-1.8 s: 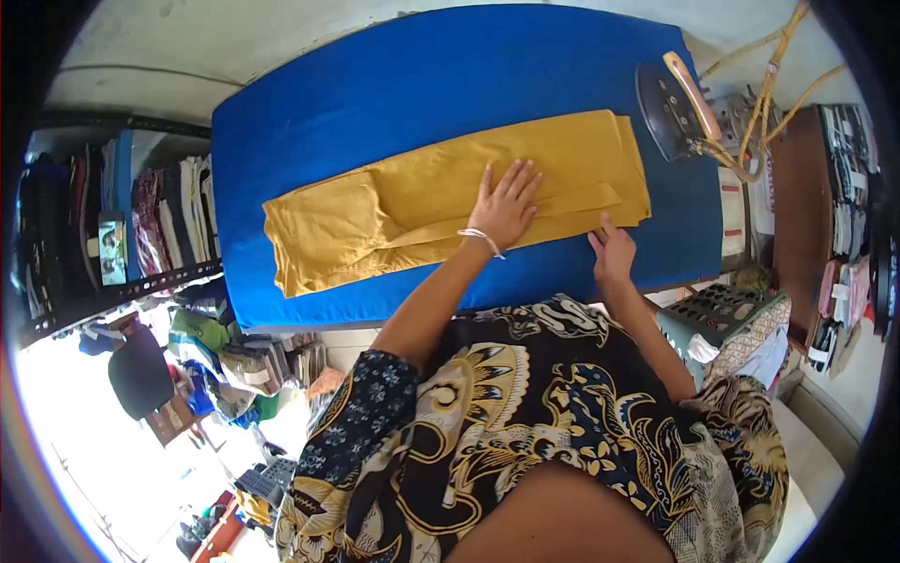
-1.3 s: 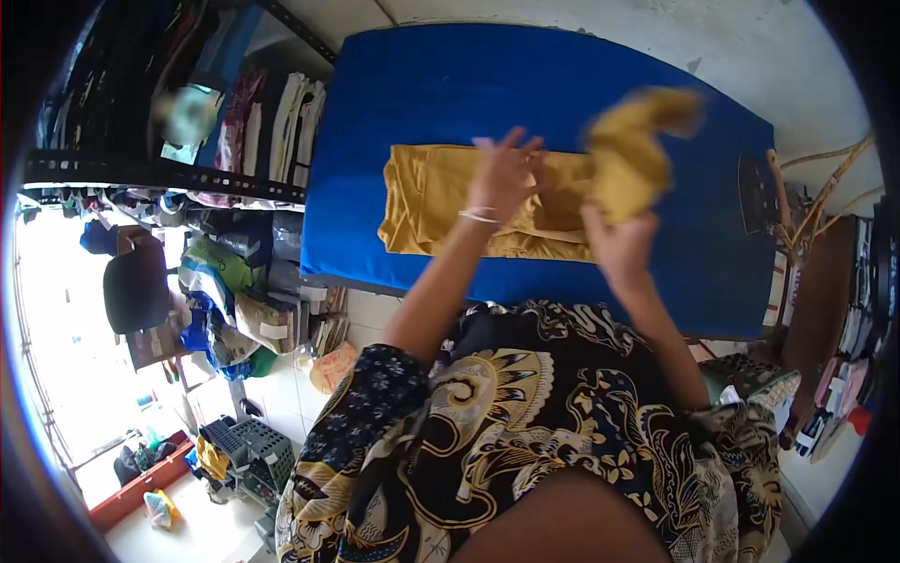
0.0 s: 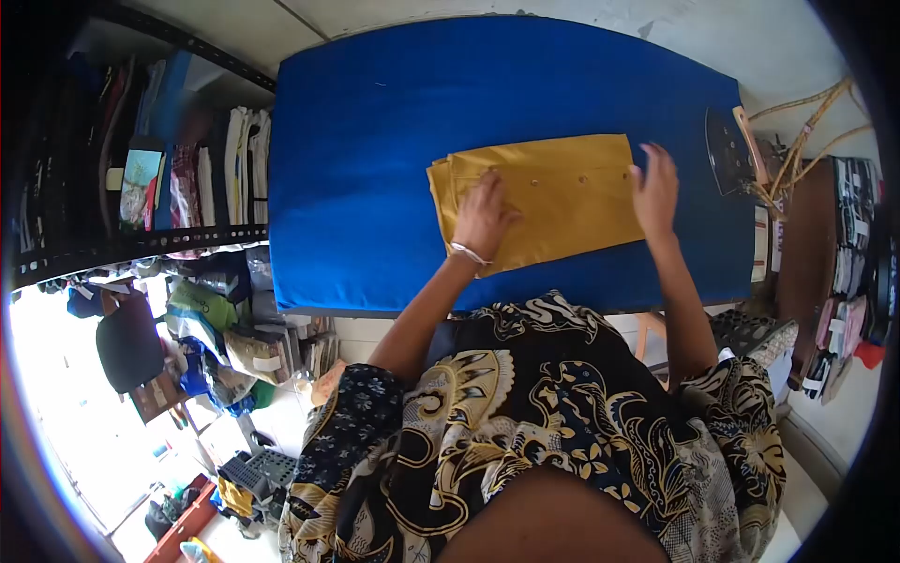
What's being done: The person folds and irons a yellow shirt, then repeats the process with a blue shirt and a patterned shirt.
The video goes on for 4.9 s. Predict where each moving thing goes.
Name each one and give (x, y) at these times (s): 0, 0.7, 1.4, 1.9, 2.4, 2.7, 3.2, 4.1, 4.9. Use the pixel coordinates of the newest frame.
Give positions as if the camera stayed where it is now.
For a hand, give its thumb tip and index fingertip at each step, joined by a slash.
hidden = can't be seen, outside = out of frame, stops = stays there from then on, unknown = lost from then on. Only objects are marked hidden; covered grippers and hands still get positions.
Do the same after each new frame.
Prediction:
yellow shirt: (546, 200) (592, 216) (598, 191) (592, 179) (399, 338) (399, 338) (399, 338) (543, 215) (519, 226)
steam iron with wooden handle: (731, 149) (731, 149) (731, 149) (724, 145) (483, 199) (465, 177) (494, 248) (699, 189) (456, 281)
left hand: (513, 213)/(502, 180) (471, 200)/(468, 198) (425, 169)/(418, 151) (440, 162)/(444, 157) (413, 172)/(412, 167) (312, 264)/(308, 259) (296, 295)/(294, 288) (455, 265)/(442, 278) (374, 279)/(372, 277)
right hand: (635, 165)/(646, 144) (602, 173)/(617, 147) (693, 165)/(713, 138) (745, 147)/(743, 151) (485, 196)/(501, 201) (469, 165)/(489, 163) (507, 252)/(517, 241) (709, 183)/(714, 187) (471, 275)/(462, 239)

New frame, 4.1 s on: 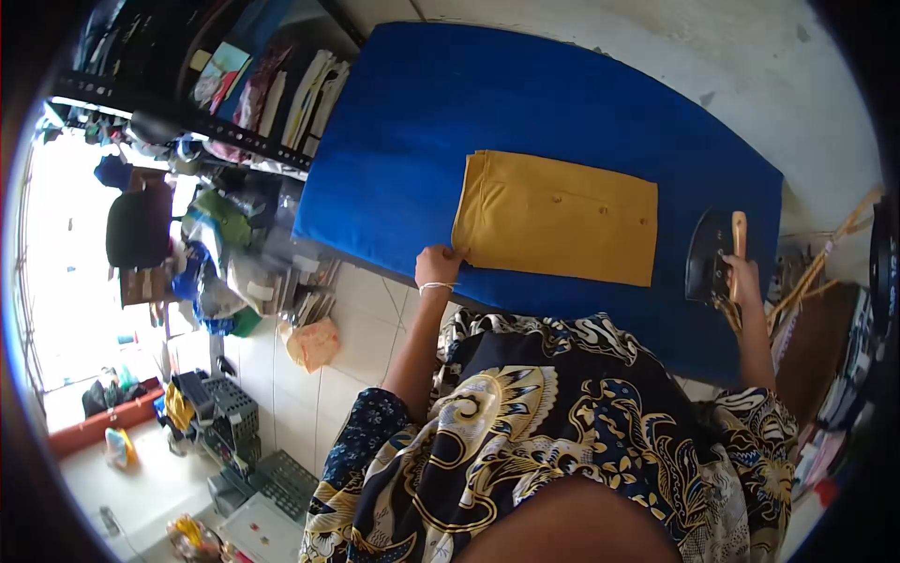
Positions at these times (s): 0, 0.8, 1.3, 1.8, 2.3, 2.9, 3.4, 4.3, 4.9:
yellow shirt: (555, 218) (531, 219) (531, 219) (567, 222) (625, 137) (594, 182) (599, 176) (601, 183) (593, 183)
steam iron with wooden handle: (714, 258) (457, 257) (667, 238) (740, 253) (740, 253) (740, 253) (740, 253) (740, 253) (688, 195)
left hand: (465, 249)/(449, 258) (389, 231)/(387, 229) (345, 233)/(343, 232) (569, 215)/(555, 189) (552, 44)/(603, 83) (580, 161)/(576, 140) (588, 147)/(581, 121) (601, 146)/(600, 127) (573, 94)/(573, 90)
right hand: (726, 255)/(729, 261) (475, 257)/(479, 224) (680, 232)/(683, 232) (642, 238)/(658, 226) (667, 214)/(660, 191) (605, 180)/(604, 168) (572, 94)/(584, 83) (710, 171)/(730, 148) (709, 197)/(715, 202)

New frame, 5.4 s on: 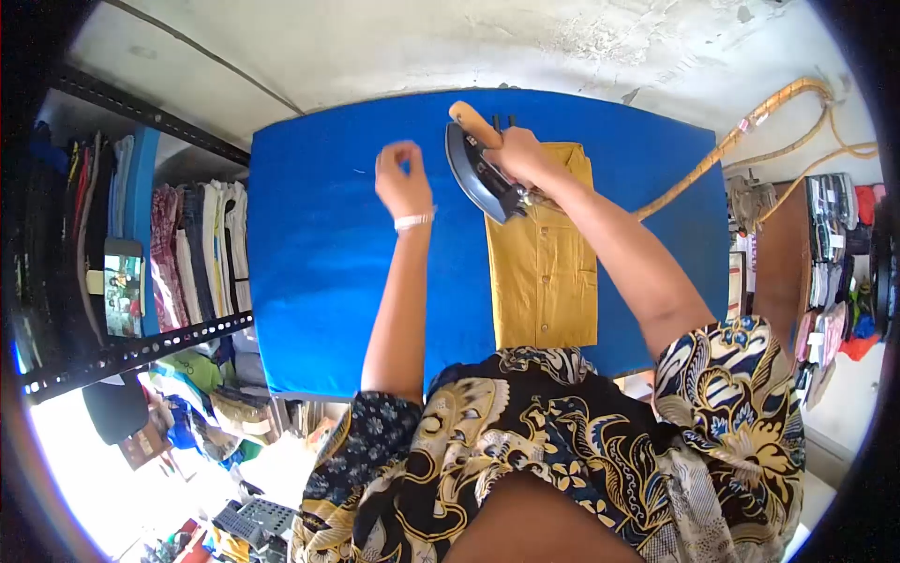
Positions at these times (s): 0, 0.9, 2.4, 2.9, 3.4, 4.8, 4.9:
yellow shirt: (543, 251) (543, 251) (539, 245) (512, 261) (450, 304) (459, 321) (470, 313)
steam iron with wooden handle: (482, 166) (599, 184) (698, 290) (698, 281) (699, 272) stops
left hand: (414, 149)/(410, 148) (494, 343)/(488, 348) (525, 328)/(520, 325) (437, 321)/(433, 315) (355, 329)/(325, 310) (490, 311)/(482, 311) (477, 281)/(475, 267)
right hand: (491, 161)/(506, 168) (602, 166)/(612, 173) (682, 262)/(703, 235) (518, 388)/(503, 345) (560, 317)/(570, 290) (457, 356)/(457, 334) (499, 348)/(496, 325)

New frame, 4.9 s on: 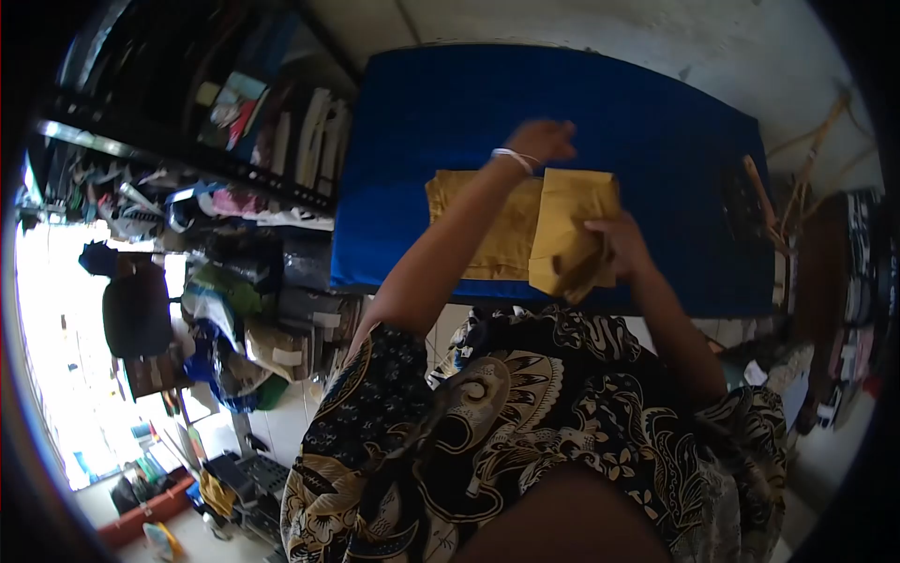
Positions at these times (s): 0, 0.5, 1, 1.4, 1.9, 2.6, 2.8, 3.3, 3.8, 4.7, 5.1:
yellow shirt: (548, 228) (599, 235) (587, 242) (587, 242) (587, 242) (587, 242) (587, 242) (611, 239) (640, 245) (660, 237) (668, 237)
steam iron with wooden handle: (745, 200) (745, 200) (745, 175) (750, 167) (729, 162) (690, 158) (715, 165) stops
left hand: (578, 140)/(572, 139) (540, 153)/(541, 151) (680, 241)/(681, 215) (664, 232)/(657, 198) (601, 202)/(596, 168) (524, 216)/(513, 191) (583, 252)/(583, 244) (613, 250)/(623, 229) (641, 278)/(650, 243) (695, 275)/(702, 246) (721, 265)/(728, 239)
right hand: (589, 216)/(584, 205) (751, 236)/(753, 230) (755, 174)/(763, 157) (716, 233)/(720, 203) (739, 150)/(743, 159) (700, 148)/(708, 153) (713, 187)/(720, 164) (713, 260)/(716, 254) (716, 265)/(719, 257) (737, 274)/(747, 267) (730, 270)/(736, 258)

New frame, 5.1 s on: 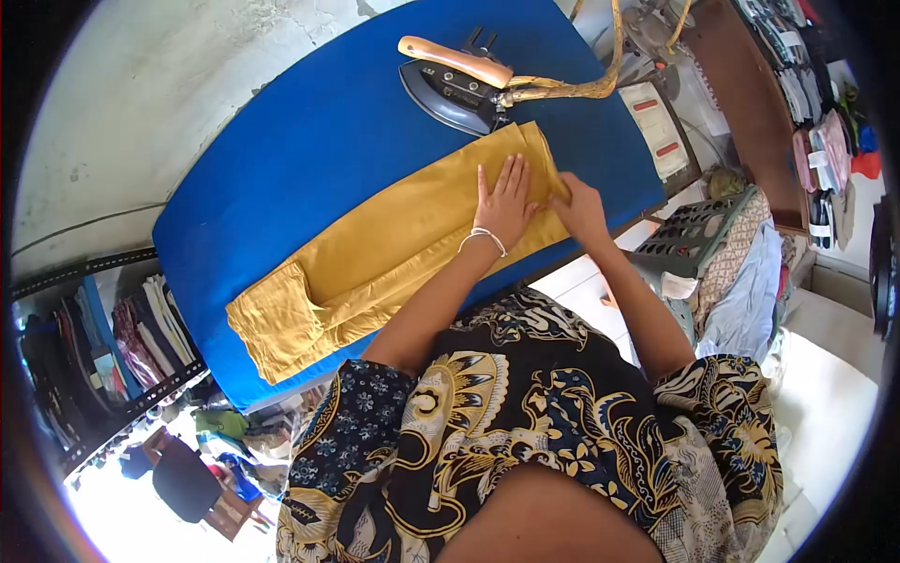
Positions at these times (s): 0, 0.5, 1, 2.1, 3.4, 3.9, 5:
yellow shirt: (415, 239) (403, 245) (321, 283) (290, 319) (350, 200) stops
steam iron with wooden handle: (453, 90) (453, 90) (453, 90) (453, 90) (441, 87) (404, 135) (283, 184)
left hand: (535, 202)/(527, 163) (516, 184)/(514, 153) (280, 284)/(276, 269) (257, 320)/(236, 309) (314, 177)/(305, 171) (316, 156)/(309, 155) (365, 309)/(364, 314)
right hand: (553, 199)/(557, 177) (534, 182)/(548, 165) (324, 305)/(308, 273) (331, 275)/(306, 250) (441, 77)/(445, 28) (386, 128)/(409, 110) (266, 180)/(278, 172)

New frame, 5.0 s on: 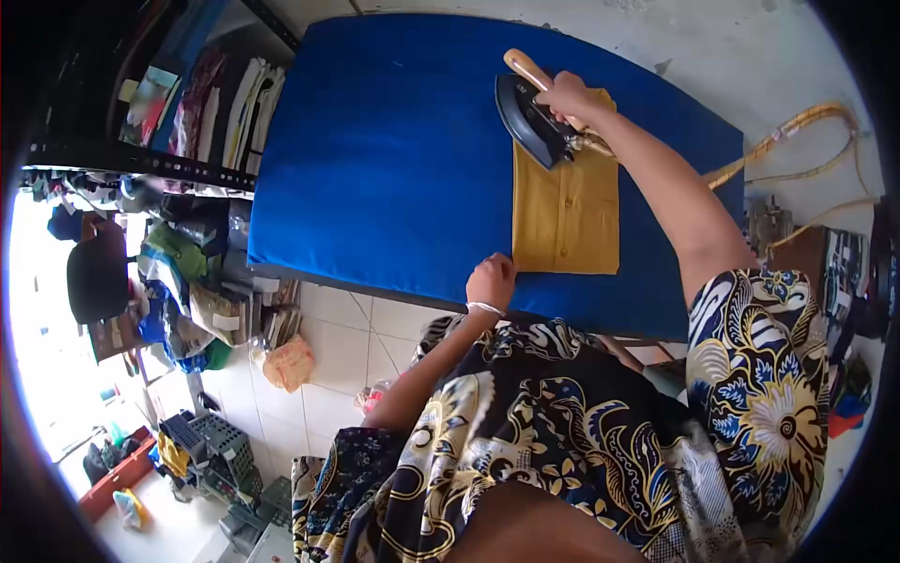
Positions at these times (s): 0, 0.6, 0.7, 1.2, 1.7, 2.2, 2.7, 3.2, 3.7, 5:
yellow shirt: (565, 190) (565, 190) (565, 190) (551, 189) (302, 196) (299, 177) stops
steam iron with wooden handle: (533, 115) (630, 242) (661, 235) (705, 230) stops
light blue shirt: hidden hidden hidden hidden hidden hidden (707, 478) (725, 494) (806, 499) (499, 136)
left hand: (513, 268)/(505, 270) (442, 237)/(448, 240) (497, 258)/(500, 262) (532, 256)/(532, 254) (260, 289)/(259, 271) (392, 328)/(412, 302) (580, 397)/(604, 381) (638, 422)/(656, 415) (749, 335)/(780, 287) (434, 221)/(422, 202)
right hand: (541, 102)/(554, 107) (646, 248)/(649, 254) (678, 236)/(678, 244) (632, 193)/(604, 205) (354, 84)/(354, 72) (487, 201)/(502, 174) (676, 403)/(694, 409) (725, 492)/(727, 490) unknown

